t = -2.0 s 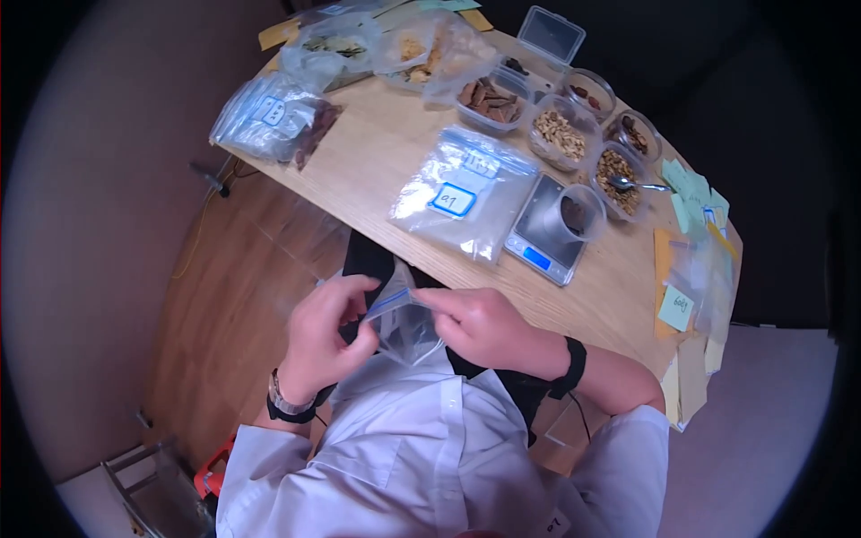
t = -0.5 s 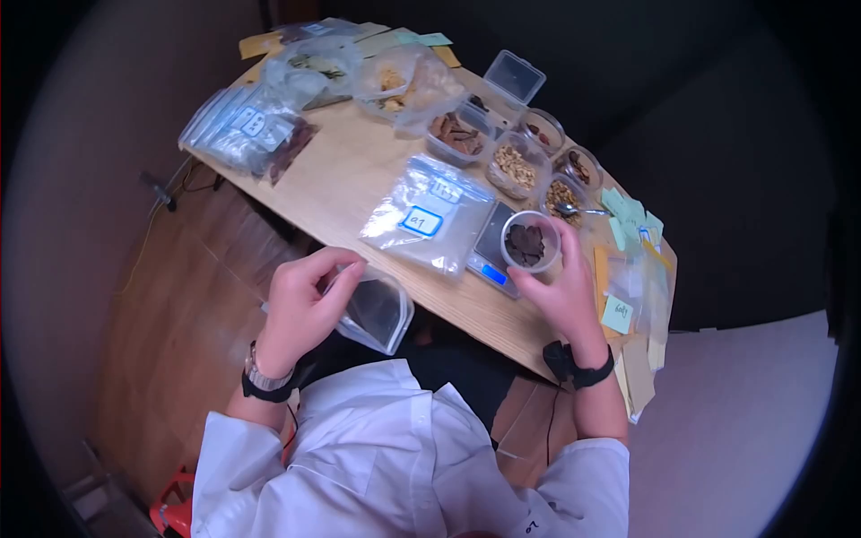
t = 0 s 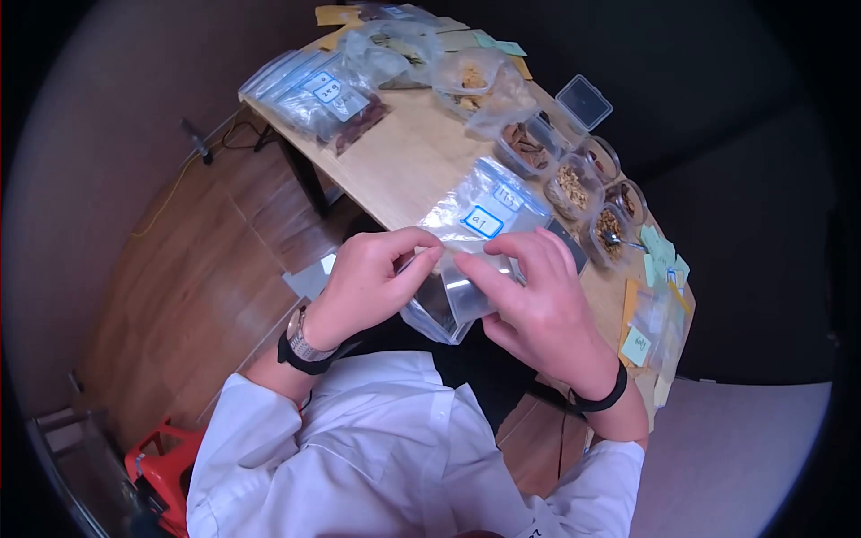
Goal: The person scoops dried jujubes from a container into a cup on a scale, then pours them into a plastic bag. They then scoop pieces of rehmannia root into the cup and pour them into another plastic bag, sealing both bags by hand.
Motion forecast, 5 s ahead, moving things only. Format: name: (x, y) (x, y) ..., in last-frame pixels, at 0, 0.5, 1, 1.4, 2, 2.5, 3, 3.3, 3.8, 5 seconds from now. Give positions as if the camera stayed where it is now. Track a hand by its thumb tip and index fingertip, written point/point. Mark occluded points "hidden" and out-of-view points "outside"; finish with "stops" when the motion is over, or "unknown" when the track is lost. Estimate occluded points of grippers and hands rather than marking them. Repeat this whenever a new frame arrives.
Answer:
clear zip bag labeled 20.5g: (430, 307) (426, 311) (424, 306) (416, 303) (431, 270) (476, 280) (463, 290) (457, 289) (466, 288) (480, 306)
small clear plastic cup: (476, 285) (485, 287) (592, 260) (580, 255) stops
left hand: (429, 256)/(431, 250) (417, 260)/(419, 256) (415, 260)/(416, 257) (406, 256)/(406, 255) (410, 250)/(396, 225) (423, 268)/(425, 249) (396, 262)/(395, 250) (394, 262)/(394, 254) (393, 261)/(393, 257) (440, 277)/(436, 276)
right hand: (498, 305)/(468, 259) (505, 304)/(490, 256) (576, 278)/(603, 244) (570, 282)/(610, 245) (467, 313)/(467, 303) (546, 272)/(544, 236) (538, 277)/(534, 250) (531, 278)/(525, 274) (532, 285)/(530, 282) (521, 304)/(518, 297)

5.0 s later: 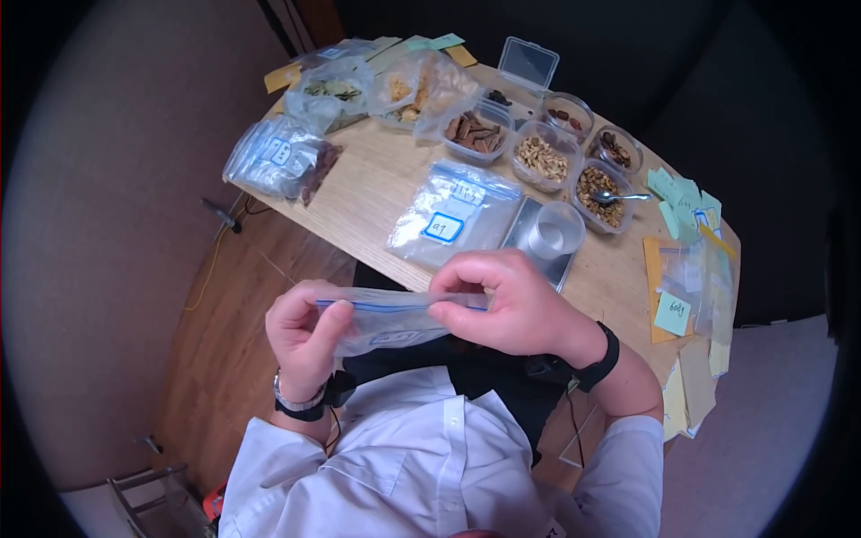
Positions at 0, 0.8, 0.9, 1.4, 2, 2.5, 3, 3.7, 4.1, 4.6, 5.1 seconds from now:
clear zip bag labeled 20.5g: (391, 320) (400, 326) (400, 327) (403, 329) (399, 321) (407, 321) (414, 332) (401, 348) (377, 334) (328, 330) (381, 331)
left hand: (342, 301)/(345, 300) (362, 309)/(364, 307) (365, 309)/(367, 308) (379, 314)/(381, 317) (375, 310)/(366, 311) (386, 306)/(382, 305) (399, 316)/(394, 317) (374, 331)/(370, 337) (312, 326)/(313, 330) (296, 341)/(296, 341) (339, 315)/(331, 283)
right hand: (439, 310)/(439, 302) (432, 321)/(431, 312) (435, 320)/(435, 312) (431, 321)/(429, 312) (429, 325)/(432, 316) (430, 321)/(432, 312) (427, 321)/(430, 316) (434, 344)/(436, 337) (444, 321)/(445, 318) (446, 309)/(435, 274) (441, 331)/(447, 322)

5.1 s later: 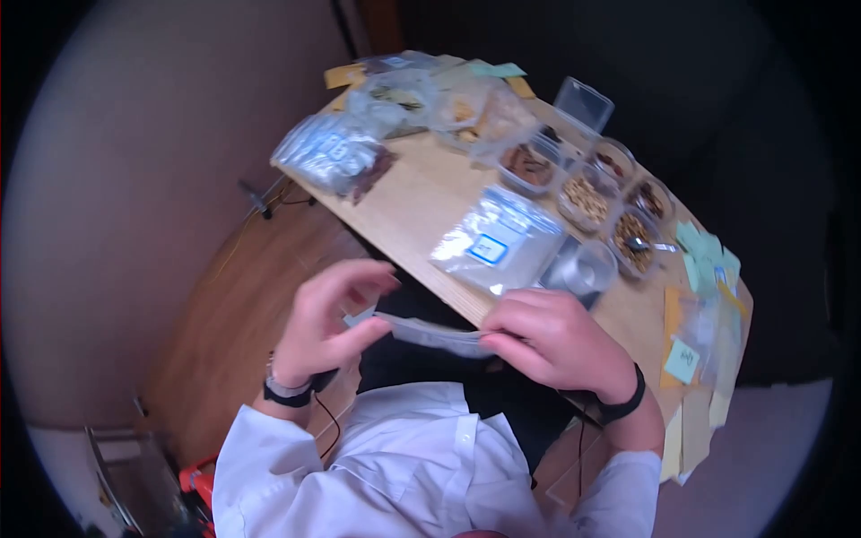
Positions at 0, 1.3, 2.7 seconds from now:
clear zip bag labeled 20.5g: (430, 335) (416, 393) (390, 188)
left hand: (393, 313)/(388, 282) (373, 397)/(355, 389) (388, 153)/(378, 156)
right hand: (488, 343)/(494, 335) (487, 397)/(500, 392) (507, 371)/(523, 362)

